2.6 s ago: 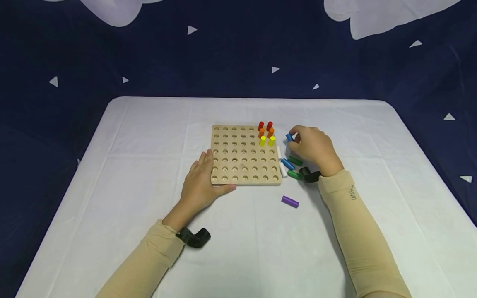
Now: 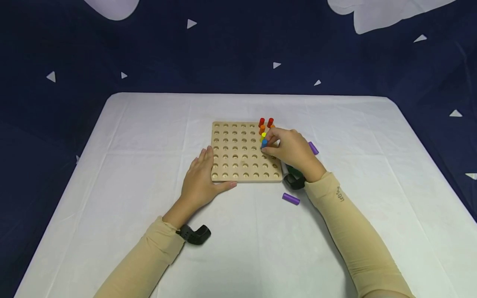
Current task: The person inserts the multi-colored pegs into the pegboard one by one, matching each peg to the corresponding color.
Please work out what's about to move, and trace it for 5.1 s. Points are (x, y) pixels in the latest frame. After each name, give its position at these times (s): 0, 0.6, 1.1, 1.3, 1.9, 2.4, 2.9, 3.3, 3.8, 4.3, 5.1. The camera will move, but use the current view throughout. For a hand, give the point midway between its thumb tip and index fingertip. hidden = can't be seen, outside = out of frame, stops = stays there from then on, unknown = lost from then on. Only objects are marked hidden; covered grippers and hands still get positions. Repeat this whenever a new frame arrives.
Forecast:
blue peg: hidden hidden (289, 161) (289, 161) (288, 160) (290, 161) (290, 161) (290, 159) (291, 150) (282, 144) (274, 142)
right hand: (265, 148) (266, 149) (279, 143) (284, 148) (290, 159) (291, 160) (291, 161) (289, 161) (290, 152) (283, 147) (273, 144)

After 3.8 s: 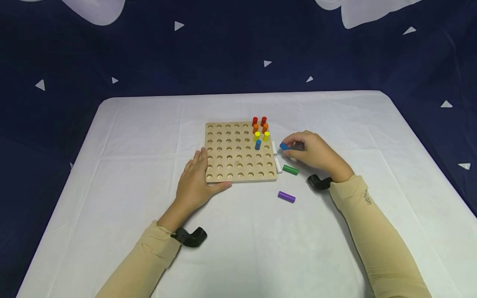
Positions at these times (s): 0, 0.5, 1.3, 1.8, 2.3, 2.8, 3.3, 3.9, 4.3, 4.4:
blue peg: (285, 147) (276, 142) (267, 140) (266, 141) stops
right hand: (284, 150) (277, 145) (267, 143) (265, 145) (265, 143) (267, 146) (267, 146) (273, 141) (291, 135) (297, 137)

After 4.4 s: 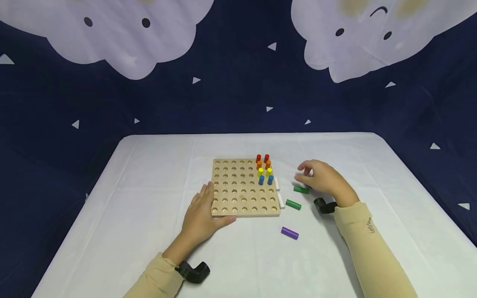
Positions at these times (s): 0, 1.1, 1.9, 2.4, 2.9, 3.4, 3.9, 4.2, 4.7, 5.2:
green peg: (301, 190) (294, 173) (288, 166) (276, 171) (269, 176) (265, 184) (263, 186) stops
right hand: (298, 174) (293, 178) (285, 170) (274, 175) (267, 179) (263, 188) (263, 190) (262, 191) (262, 192) (269, 188)

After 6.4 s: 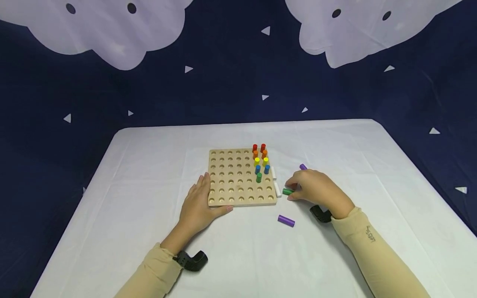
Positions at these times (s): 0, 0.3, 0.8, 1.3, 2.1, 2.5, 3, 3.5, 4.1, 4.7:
green peg: (288, 192) (288, 192) (287, 181) (284, 173) (270, 175) stops
right hand: (288, 195) (288, 195) (287, 185) (283, 177) (268, 178) (268, 180) (276, 168) (298, 157) (305, 172) (297, 168)

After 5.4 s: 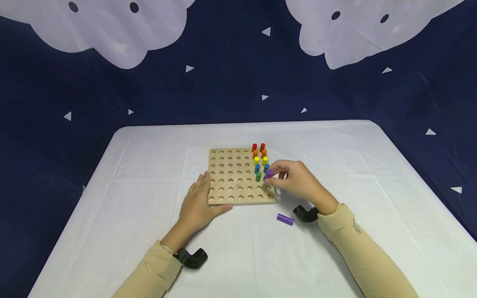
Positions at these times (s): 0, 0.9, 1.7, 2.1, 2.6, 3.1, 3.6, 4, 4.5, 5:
purple peg: (268, 175) (260, 185) stops
purple peg: (285, 219) (285, 219) (285, 219) (285, 219) (285, 219) (282, 227) (284, 220) (282, 195) (273, 181) (271, 183)
right hand: (267, 180) (260, 190) (263, 186) (270, 188) (282, 213) (280, 226) (279, 224) (280, 201) (272, 185) (268, 186)

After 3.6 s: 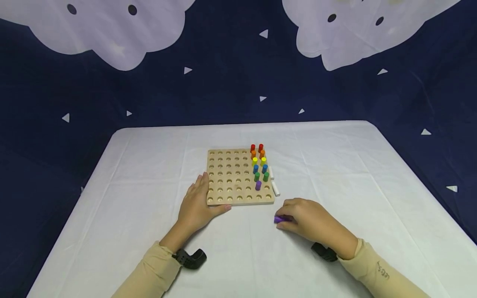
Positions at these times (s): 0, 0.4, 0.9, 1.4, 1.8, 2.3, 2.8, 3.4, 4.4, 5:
purple peg: (282, 219) (281, 195) (272, 182) (269, 183) stops
white peg: (276, 188) (276, 188) hidden hidden hidden hidden (275, 186) (284, 185) (274, 180) (261, 192)
right hand: (278, 224) (279, 201) (271, 185) (267, 187) (267, 188) (268, 188) (275, 189) (285, 186) (273, 185) (260, 197)

